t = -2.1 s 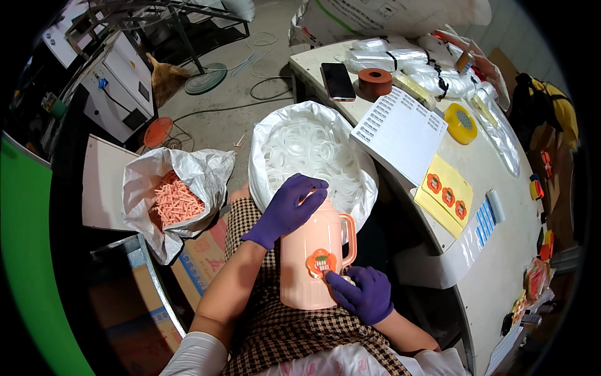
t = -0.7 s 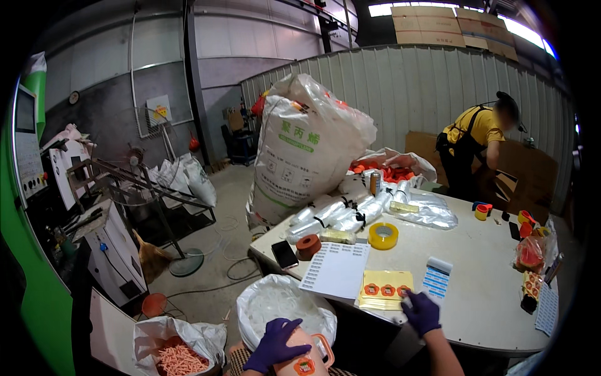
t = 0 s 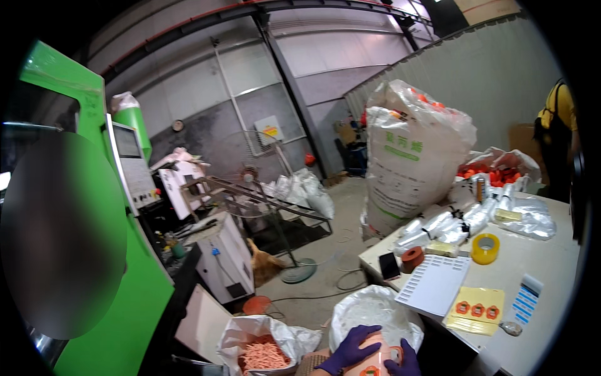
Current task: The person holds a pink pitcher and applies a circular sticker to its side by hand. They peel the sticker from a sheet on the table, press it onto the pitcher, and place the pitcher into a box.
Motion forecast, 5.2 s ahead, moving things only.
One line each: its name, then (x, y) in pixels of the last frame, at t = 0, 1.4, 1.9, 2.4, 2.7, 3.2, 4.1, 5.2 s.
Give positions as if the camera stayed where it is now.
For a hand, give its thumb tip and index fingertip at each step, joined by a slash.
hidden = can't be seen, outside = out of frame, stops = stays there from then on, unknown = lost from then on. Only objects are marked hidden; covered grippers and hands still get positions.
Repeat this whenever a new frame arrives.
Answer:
pink plastic pitcher: (370, 359) (375, 367) (374, 361) (371, 372) (370, 375) (356, 375) (374, 374) outside
small knife with taped handle: (511, 328) (511, 328) (511, 328) (511, 328) (511, 328) (511, 328) (511, 328) (464, 282)
left hand: (379, 346)/(380, 327) (370, 351)/(375, 340) (363, 355)/(367, 344) (369, 348)/(374, 334) (369, 345)/(371, 335) (320, 344)/(324, 339) (373, 339)/(371, 340) (444, 335)/(446, 305)
right hand: (385, 364)/(401, 341) (389, 368)/(394, 359) (392, 370)/(402, 354) (391, 368)/(395, 360) (391, 367)/(395, 357) outside/(394, 375) (463, 360)/(465, 346) (463, 278)/(463, 275)

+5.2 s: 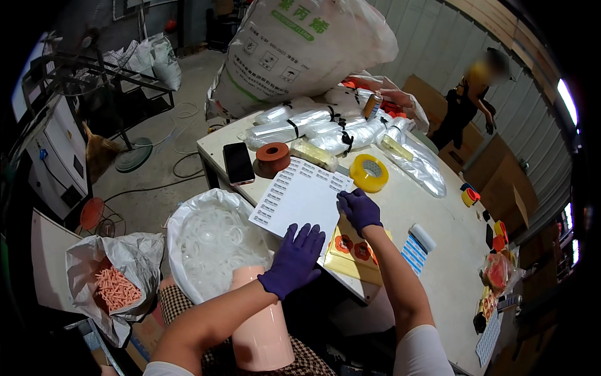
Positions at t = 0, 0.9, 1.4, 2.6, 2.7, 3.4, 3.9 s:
pink plastic pitcher: (259, 324) (241, 326) (238, 325) (320, 324) (336, 321) (468, 228) (468, 228)
small knife with taped handle: (341, 205) (283, 325) (258, 324) hidden hidden hidden (385, 247)
left hand: (318, 269)/(320, 234) (228, 281)/(229, 266) (224, 275)/(227, 263) (273, 311)/(284, 286) (271, 307)/(280, 283) (281, 342)/(284, 336) (312, 339)/(320, 333)
right hand: (340, 201)/(340, 196) (280, 336)/(271, 322) (259, 335)/(244, 323) (356, 330)/(351, 305) (369, 330)/(367, 307) (456, 241)/(462, 248) (234, 327)/(227, 318)

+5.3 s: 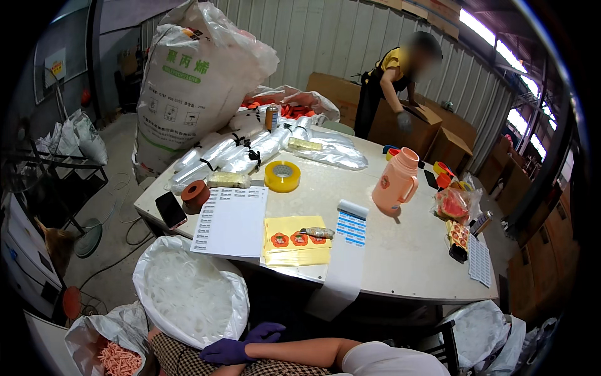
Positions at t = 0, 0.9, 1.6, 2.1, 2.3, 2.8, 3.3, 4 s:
left hand: (279, 335)/(282, 327) (284, 341)/(286, 332) (287, 336)/(290, 328) (288, 334)/(291, 326) (287, 334)/(290, 325) (289, 333)/(292, 324) outside unknown
right hand: (207, 360)/(203, 358) (215, 359)/(209, 358) (216, 360)/(209, 358) (216, 360)/(209, 357) (216, 361)/(209, 359) (218, 359)/(210, 357) (273, 307)/(264, 303) (243, 339)/(231, 332)

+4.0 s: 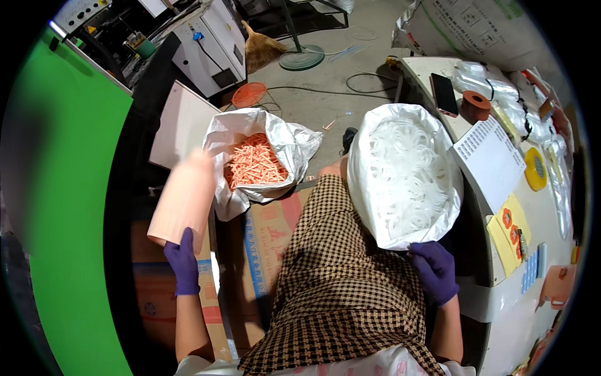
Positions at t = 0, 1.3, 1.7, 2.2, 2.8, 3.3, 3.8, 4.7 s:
pink plastic pitcher: (185, 202) (356, 236) (327, 198) (237, 165) (301, 215) (311, 211) (381, 200) (416, 230)
translucent white plastic ring: hidden hidden hidden (422, 168) (316, 237) hidden hidden hidden
left hand: (190, 230)/(187, 224) (382, 265)/(377, 217) (332, 208)/(300, 161) (248, 192)/(196, 160) (324, 243)/(314, 205) (340, 242)/(339, 210) (333, 284)/(347, 261) (372, 283)/(388, 288)
right hand: (417, 260)/(414, 245) (366, 282)/(370, 257) (360, 257)/(355, 219) (407, 178)/(416, 180) (331, 250)/(324, 240) (326, 246)/(320, 239) (495, 278)/(504, 270) (458, 213)/(458, 210)

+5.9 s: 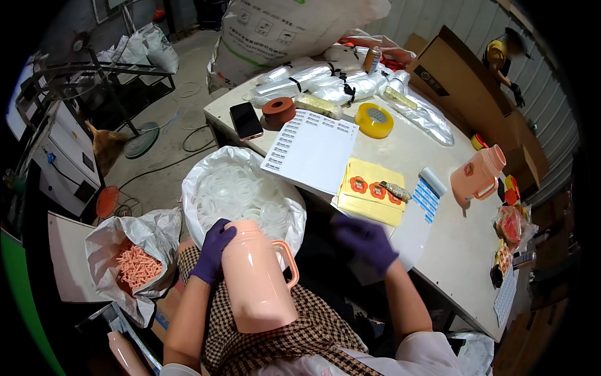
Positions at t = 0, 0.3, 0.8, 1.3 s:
right hand: (339, 238)/(337, 223) (362, 177)/(364, 169) (383, 162)/(383, 159) (370, 174)/(371, 171)

